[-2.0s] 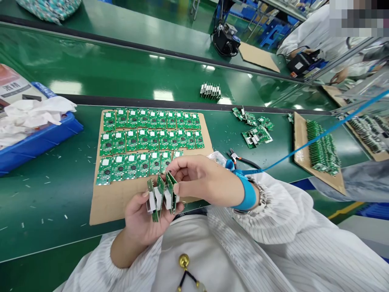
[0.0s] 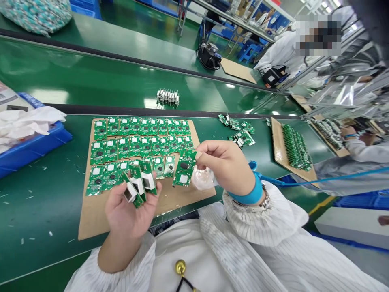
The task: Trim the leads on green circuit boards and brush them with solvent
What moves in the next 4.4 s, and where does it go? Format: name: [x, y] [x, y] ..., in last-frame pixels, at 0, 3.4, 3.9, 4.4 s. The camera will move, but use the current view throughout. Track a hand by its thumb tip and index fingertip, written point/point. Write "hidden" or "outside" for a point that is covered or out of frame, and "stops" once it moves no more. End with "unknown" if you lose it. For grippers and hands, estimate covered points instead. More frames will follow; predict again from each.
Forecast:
green circuit board: [185, 168] hidden [214, 139] [214, 139]
row of stacked green circuit boards: [168, 97] [155, 72] [264, 153] [261, 157]
right hand: [200, 155]/[201, 162] [147, 75]/[150, 53] [255, 149]/[260, 143] [247, 149]/[258, 136]

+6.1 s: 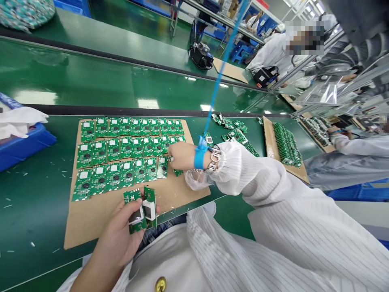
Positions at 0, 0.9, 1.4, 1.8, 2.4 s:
green circuit board: hidden hidden [166, 218] [182, 153] [183, 158]
small bunch of green circuit boards: [140, 209] [143, 209] [151, 215] stops
left hand: [144, 198]/[142, 188] [145, 199]/[143, 188] [163, 203]/[162, 196] [163, 203]/[167, 194] [166, 199]/[169, 192]

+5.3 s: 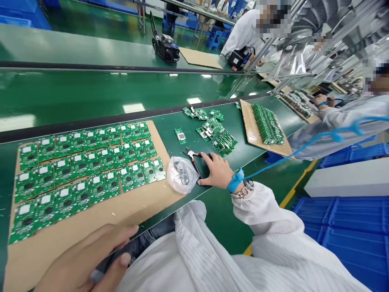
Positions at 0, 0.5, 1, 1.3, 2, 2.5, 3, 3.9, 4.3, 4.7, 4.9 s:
green circuit board: [180, 135] [179, 134] [172, 144] [155, 188] [147, 193] [141, 196] [180, 193] [188, 205] [190, 204] [193, 205] [194, 207]
black and orange wire cutters: [196, 160] [205, 154] [205, 154] [205, 154] [195, 159] [221, 190] [235, 195] [208, 193] stops
right hand: [197, 182]/[201, 152] [178, 141]/[186, 132] [170, 155]/[176, 144] [173, 186]/[178, 177] [199, 175]/[195, 152] [227, 218]/[207, 191] [218, 216]/[213, 180] [208, 203]/[208, 178] [210, 199]/[209, 178] [213, 203]/[205, 186] [219, 208]/[208, 191]

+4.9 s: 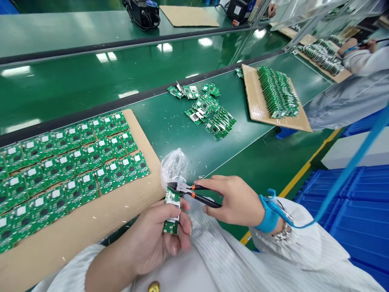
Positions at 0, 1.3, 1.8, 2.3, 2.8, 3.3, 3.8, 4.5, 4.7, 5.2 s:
green circuit board: [172, 211] [88, 245] [0, 287] [21, 279] [15, 273] [17, 280] stops
black and orange wire cutters: [192, 191] [201, 155] stops
left hand: [182, 212]/[186, 209] [105, 240]/[109, 221] [17, 271]/[18, 271] [30, 275]/[20, 275] [20, 273]/[8, 271] outside outside outside outside outside

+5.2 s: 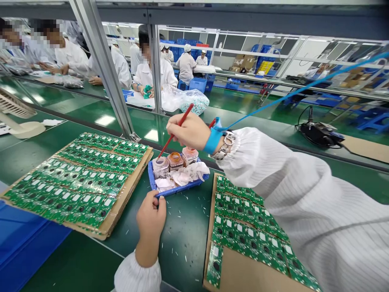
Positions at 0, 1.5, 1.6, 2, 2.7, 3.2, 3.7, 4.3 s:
long red brush: [175, 131] hidden hidden outside outside outside outside outside

